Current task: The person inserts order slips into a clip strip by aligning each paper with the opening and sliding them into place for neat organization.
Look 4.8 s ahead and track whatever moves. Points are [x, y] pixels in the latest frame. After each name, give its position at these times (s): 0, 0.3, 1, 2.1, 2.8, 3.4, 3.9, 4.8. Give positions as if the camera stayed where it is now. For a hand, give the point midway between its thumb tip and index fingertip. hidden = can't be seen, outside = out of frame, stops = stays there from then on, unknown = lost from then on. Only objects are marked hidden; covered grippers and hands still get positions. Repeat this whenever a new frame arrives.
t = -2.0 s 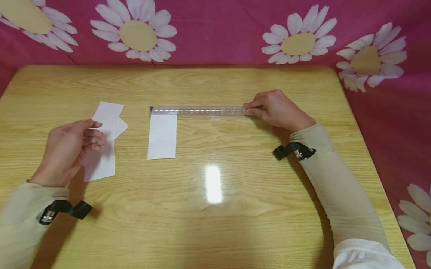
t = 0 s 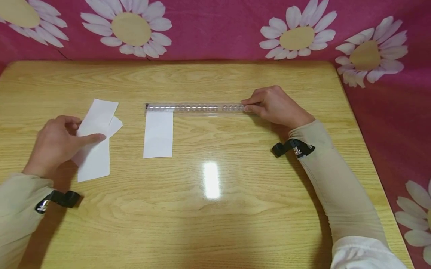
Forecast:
white paper order slip: [97, 123] [97, 123] [96, 119] [101, 122] [101, 119] [103, 122] [100, 117] [104, 116]
left hand: [100, 130] [101, 130] [100, 127] [105, 124] [102, 124] [106, 130] [105, 131] [107, 125]

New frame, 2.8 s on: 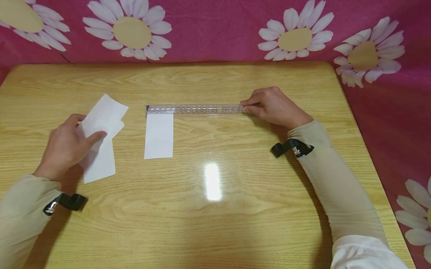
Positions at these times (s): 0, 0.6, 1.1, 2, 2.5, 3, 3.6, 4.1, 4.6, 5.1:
white paper order slip: [103, 121] [104, 123] [102, 119] [106, 117] [112, 119] [122, 117] [127, 118] [135, 121] [147, 121] [157, 125]
left hand: [103, 126] [108, 131] [106, 132] [109, 126] [117, 126] [126, 127] [130, 125] [138, 129] [150, 129] [160, 132]

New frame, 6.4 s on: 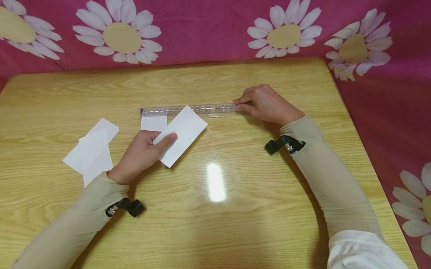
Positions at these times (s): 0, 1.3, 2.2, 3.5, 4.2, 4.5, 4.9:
white paper order slip: [180, 135] [208, 142] [219, 140] [228, 132] [231, 129] stops
left hand: [180, 143] [207, 150] [217, 146] [227, 138] [229, 136] [229, 134] [231, 131]

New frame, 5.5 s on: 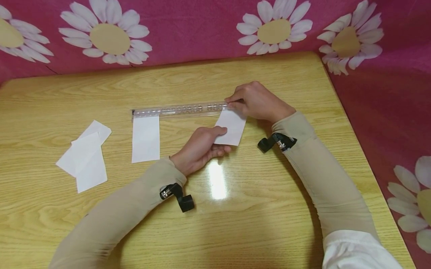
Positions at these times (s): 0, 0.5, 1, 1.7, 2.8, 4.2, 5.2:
white paper order slip: [230, 126] [235, 125] [238, 124] [237, 124] [230, 124] [223, 125] [220, 125]
left hand: [231, 133] [238, 131] [243, 131] [242, 130] [236, 131] [229, 130] [226, 131]

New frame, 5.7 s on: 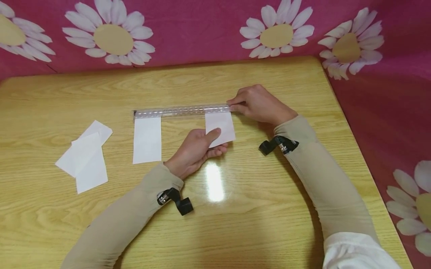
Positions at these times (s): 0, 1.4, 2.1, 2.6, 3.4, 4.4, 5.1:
white paper order slip: [220, 127] [214, 127] [210, 128] [207, 128] [202, 129] [198, 129] [194, 129]
left hand: [226, 133] [220, 133] [216, 134] [213, 134] [206, 135] [204, 135] [198, 135]

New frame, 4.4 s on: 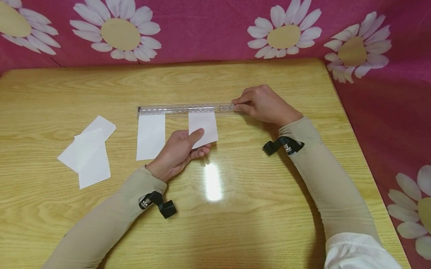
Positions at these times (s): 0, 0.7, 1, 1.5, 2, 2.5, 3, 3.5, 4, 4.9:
white paper order slip: [203, 128] [199, 128] [198, 127] [194, 128] [193, 128] [190, 127] [188, 128] [185, 128] [182, 128] [180, 128]
left hand: [208, 133] [203, 134] [199, 134] [196, 135] [194, 135] [190, 136] [190, 136] [188, 135] [187, 135] [182, 136]

